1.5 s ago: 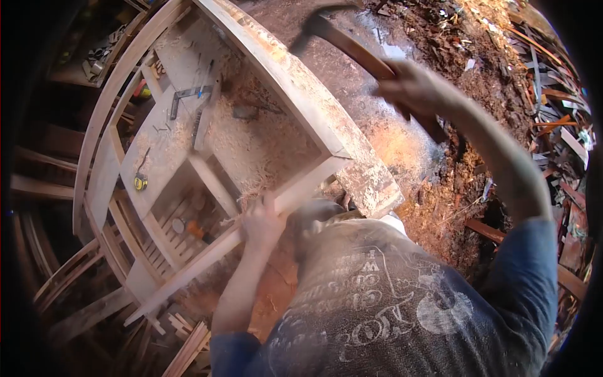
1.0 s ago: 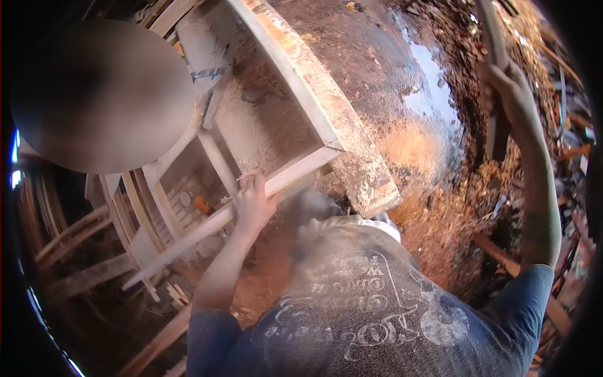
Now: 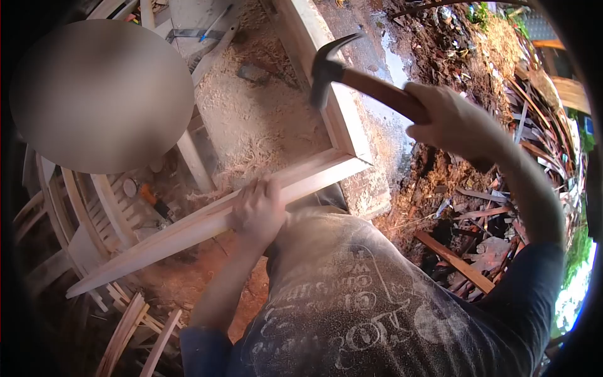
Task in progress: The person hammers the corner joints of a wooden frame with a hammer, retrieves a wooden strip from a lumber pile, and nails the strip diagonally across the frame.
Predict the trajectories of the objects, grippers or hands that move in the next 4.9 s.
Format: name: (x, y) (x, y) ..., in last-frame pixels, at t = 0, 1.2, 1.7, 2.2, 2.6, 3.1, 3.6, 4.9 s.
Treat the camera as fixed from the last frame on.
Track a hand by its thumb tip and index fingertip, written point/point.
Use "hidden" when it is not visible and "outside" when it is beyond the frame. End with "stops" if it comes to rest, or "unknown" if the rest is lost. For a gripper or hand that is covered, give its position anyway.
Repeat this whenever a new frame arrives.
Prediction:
claw hammer with wooden handle: (382, 92) (401, 190) (384, 205) (337, 251) (328, 238) (347, 220) (411, 203) (269, 82)
left hand: (275, 193)/(271, 181) (277, 201)/(268, 181) (281, 217)/(290, 168) (280, 215)/(295, 171) (276, 211)/(295, 170) (279, 210)/(294, 169) (315, 40)/(284, 30) (214, 226)/(224, 207)
right hand: (415, 131)/(416, 115) (402, 215)/(399, 205) (371, 220)/(368, 222) (339, 238)/(331, 240) (330, 228)/(321, 230) (345, 216)/(332, 226) (408, 204)/(405, 212) (306, 98)/(307, 88)

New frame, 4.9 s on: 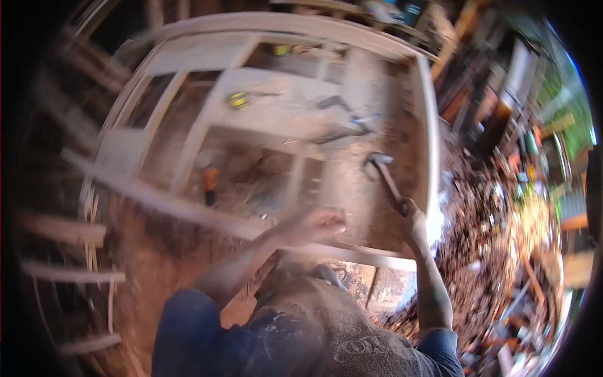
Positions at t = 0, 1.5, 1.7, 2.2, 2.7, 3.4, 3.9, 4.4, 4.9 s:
wide pale wooden plank: hidden hidden hidden hidden (87, 225) (87, 225) (87, 225) (80, 229) (72, 215)
left hand: (342, 230)/(347, 226) outside (189, 371)/(189, 369) (143, 321)/(145, 323) (120, 286)/(125, 288) (86, 268)/(88, 270) (67, 236)/(70, 235) (68, 231)/(71, 230) (67, 225)/(69, 225)
right hand: (404, 205)/(404, 200) (211, 297)/(215, 295) (175, 305)/(179, 301) (121, 243)/(125, 239) (88, 235)/(90, 232) (91, 203)/(93, 201) (83, 203)/(83, 203) (82, 205)/(82, 205) (71, 201)/(70, 201)

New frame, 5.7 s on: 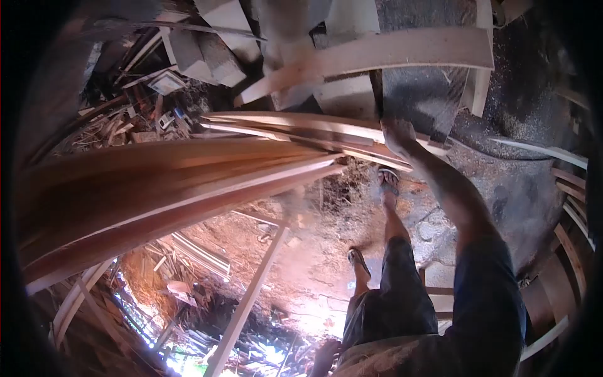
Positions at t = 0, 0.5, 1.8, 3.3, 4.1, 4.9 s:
short pale wooden strip: hidden (326, 161) (383, 214) (298, 374) outside outside
wide pale wooden plank: (320, 123) (253, 74) (297, 15) hidden hidden hidden
left hand: (336, 345)/(340, 342) (337, 338)/(342, 333) (318, 340)/(323, 335) (327, 352)/(329, 348) outside outside
right hand: (387, 129)/(385, 117) (276, 64)/(259, 33) (464, 269)/(464, 266) (288, 370)/(288, 368) (285, 355)/(284, 352) (305, 375)/(305, 374)

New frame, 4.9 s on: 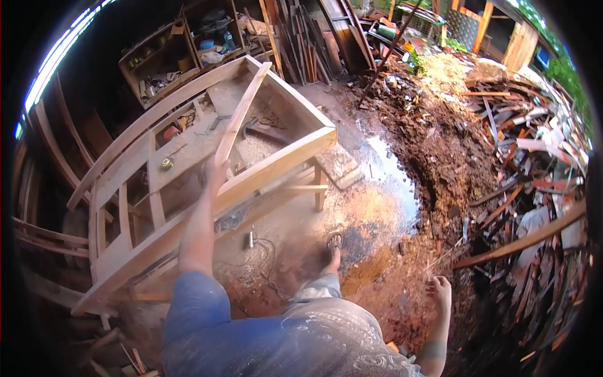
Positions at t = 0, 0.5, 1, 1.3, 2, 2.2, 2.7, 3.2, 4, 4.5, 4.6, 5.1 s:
short pale wooden strip: (239, 118) (245, 119) (242, 117) (240, 125) (240, 125) (247, 119) (257, 93) (238, 122) (248, 130) (245, 130) (242, 136) (281, 215)
left hand: (227, 163)/(218, 162) (236, 150)/(223, 143) (235, 154)/(214, 155) (259, 178)/(249, 191) (220, 224)/(223, 229) (210, 219)/(210, 225) (206, 220)/(208, 228) (211, 207)/(210, 219) (399, 166)/(400, 169) (397, 211)/(396, 215) (404, 218)/(403, 223) (416, 286)/(414, 288)
right hand: (435, 277)/(433, 279) (396, 184)/(397, 189) (403, 137)/(405, 138) (402, 125)/(405, 127) (289, 63)/(279, 58) (279, 69)/(266, 63) (266, 65)/(259, 65) (269, 67)/(254, 64) (297, 71)/(290, 69) (315, 83)/(315, 79) (317, 91)/(318, 90) (312, 185)/(312, 183)

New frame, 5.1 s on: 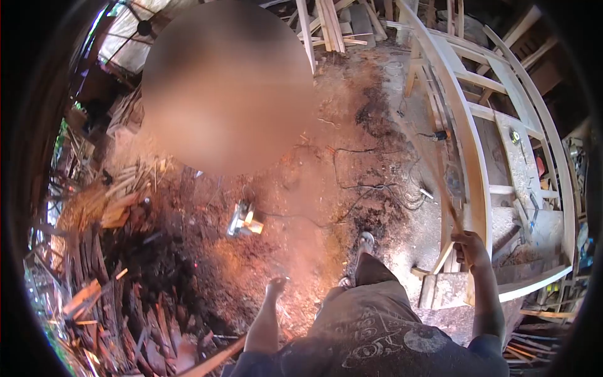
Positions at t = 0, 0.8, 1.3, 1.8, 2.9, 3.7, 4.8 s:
short pale wooden strip: (445, 198) (374, 112) (365, 74) (361, 28) (333, 16) stops
pinkish wooden slat: hidden hidden hidden (355, 35) (355, 35) (355, 35) (344, 28)
left hand: (287, 281)/(286, 280) (287, 179)/(288, 183) (261, 88)/(263, 90) (323, 61)/(323, 63) (331, 14)/(329, 15) stops
right hand: (455, 236)/(456, 239) (385, 122)/(388, 127) (369, 75)/(371, 77) (361, 23)/(360, 27) (360, 32)/(362, 34) (357, 36)/(357, 37) (357, 31)/(357, 31)

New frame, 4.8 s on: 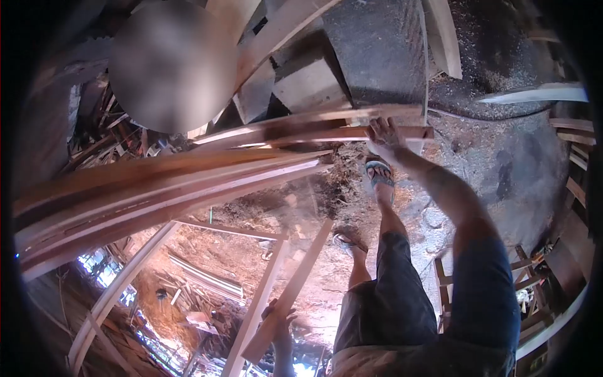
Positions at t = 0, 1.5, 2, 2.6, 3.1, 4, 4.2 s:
short pale wooden strip: (293, 288) (273, 298) (273, 305) (273, 364) hidden hidden hidden
long yellowish wooden strip: hidden (317, 127) (271, 124) hidden hidden outside outside
left hand: (283, 314)/(272, 306) (264, 315)/(258, 308) (271, 313)/(265, 305) outside/(254, 343) outside outside outside
right hand: (373, 137)/(371, 126) (334, 126)/(339, 124) (337, 93)/(341, 89) unknown

